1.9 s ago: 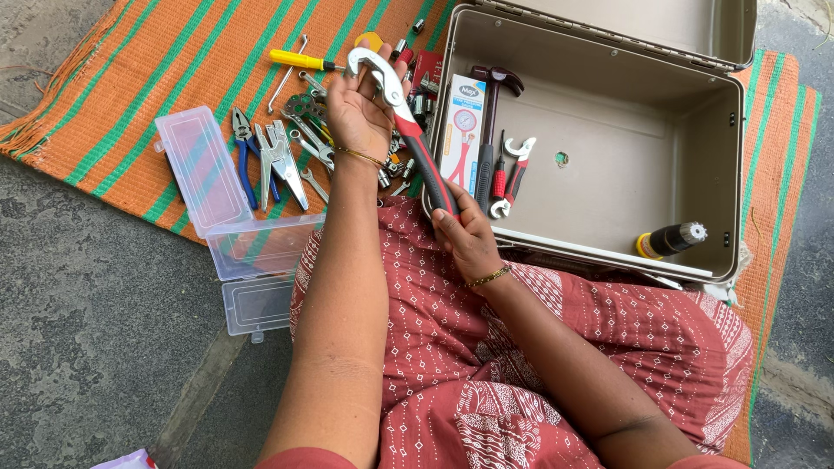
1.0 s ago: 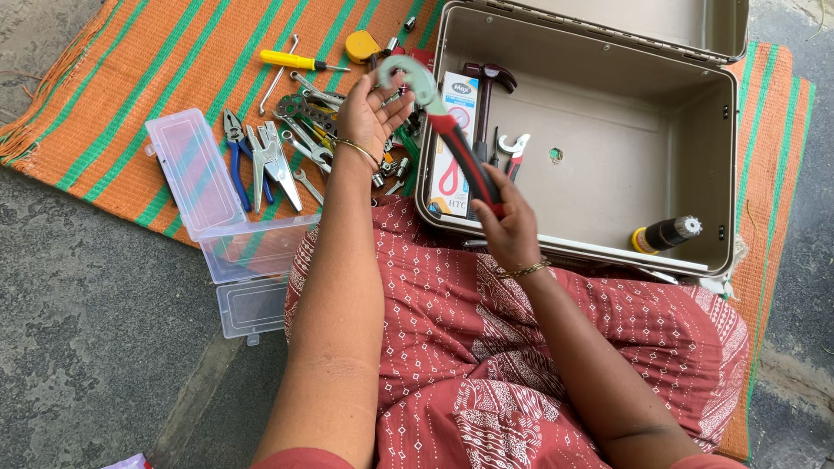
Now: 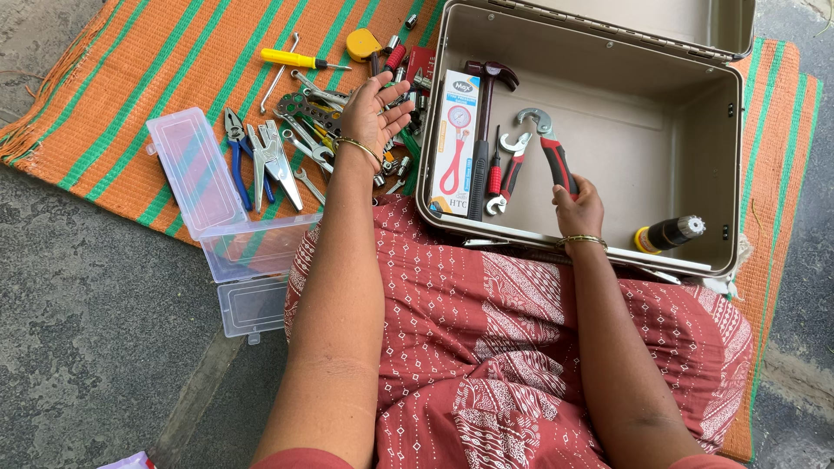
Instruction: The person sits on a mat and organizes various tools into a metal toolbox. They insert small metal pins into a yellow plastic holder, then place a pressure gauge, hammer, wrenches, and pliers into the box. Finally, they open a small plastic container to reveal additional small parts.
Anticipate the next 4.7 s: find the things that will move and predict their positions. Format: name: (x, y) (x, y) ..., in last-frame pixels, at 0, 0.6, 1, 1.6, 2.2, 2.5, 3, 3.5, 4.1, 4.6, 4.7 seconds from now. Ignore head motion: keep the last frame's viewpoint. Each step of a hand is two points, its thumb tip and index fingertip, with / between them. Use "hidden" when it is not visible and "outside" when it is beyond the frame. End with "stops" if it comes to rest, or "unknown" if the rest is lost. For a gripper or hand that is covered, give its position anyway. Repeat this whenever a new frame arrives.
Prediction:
large hook wrench with red and black handle: (551, 150) (535, 160) (530, 166) stops
silver ring spanner: hidden hidden hidden (345, 104) (345, 104) (345, 104) (332, 104) (341, 108) (350, 116) (421, 147) (441, 150)
left hand: (374, 78)/(390, 75) (374, 79)/(391, 76) (373, 80)/(390, 79) (336, 86)/(336, 101) (301, 97)/(322, 98) (291, 109)/(317, 108) (312, 99)/(331, 108) (313, 94)/(330, 106) (330, 94)/(351, 89) (412, 94)/(417, 82) (432, 107)/(439, 95)
right hand: (556, 189)/(567, 179) (522, 221)/(543, 200) (517, 225)/(535, 201) (471, 177)/(473, 162) (368, 182)/(363, 153) (386, 144)/(376, 121) (387, 146)/(387, 136) (384, 167)/(387, 157) (389, 169)/(393, 155) (424, 190)/(412, 179) (448, 181)/(432, 181)

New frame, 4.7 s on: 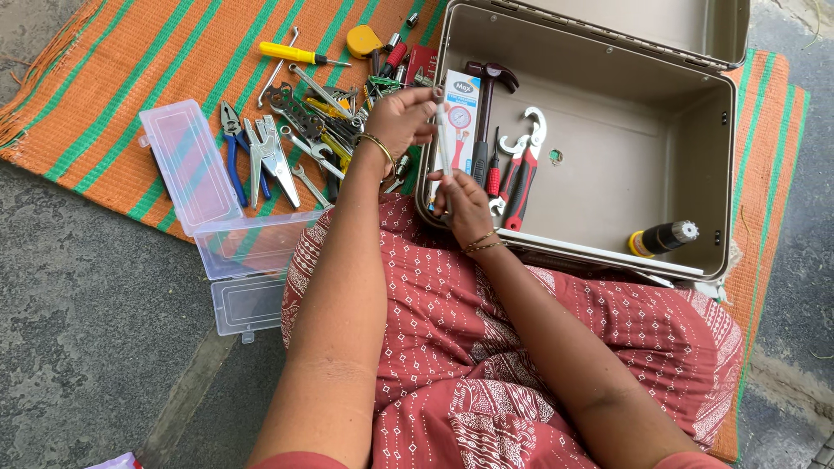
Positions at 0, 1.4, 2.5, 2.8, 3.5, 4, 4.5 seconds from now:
silver ring spanner: (443, 146) (423, 164) (427, 175) (432, 179) (481, 171) (599, 182) (549, 300)
large clear plastic hinged box: (252, 268) (252, 268) (254, 262) (262, 268) (220, 256) (485, 262) (554, 291)
left hand: (434, 104)/(441, 93) (330, 90)/(328, 89) (219, 243)/(211, 239) (224, 237)/(216, 236) (120, 212)/(91, 173) (365, 158)/(361, 133) (440, 182)/(438, 159)
right hand: (448, 179)/(432, 179) (443, 188)/(440, 183) (445, 184)/(446, 176) (448, 186)/(448, 178) (483, 174)/(469, 165) (581, 196)/(574, 177) (555, 258)/(550, 242)

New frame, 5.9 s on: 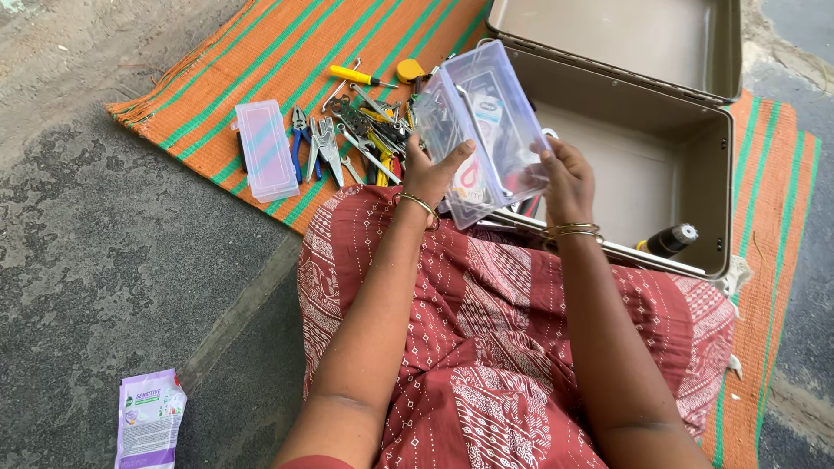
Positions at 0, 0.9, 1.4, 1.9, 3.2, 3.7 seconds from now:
silver ring spanner: (482, 141) (324, 111) (322, 115) (317, 112) (352, 126) (317, 118)
large clear plastic hinged box: (480, 130) (327, 97) (326, 101) (323, 98) (352, 113) (317, 107)
silver ring spanner: (370, 155) (370, 155) (361, 153) (351, 127) (355, 113) (320, 103)
left hand: (469, 148)/(419, 132) (326, 110)/(289, 123) (323, 110)/(298, 110) (321, 106)/(290, 114) (351, 123)/(325, 128) (320, 114)/(288, 132)
right hand: (546, 151)/(541, 139) (396, 146)/(387, 148) (383, 191)/(383, 188) (386, 157)/(379, 156) (386, 134)/(382, 126) (401, 144)/(399, 126)

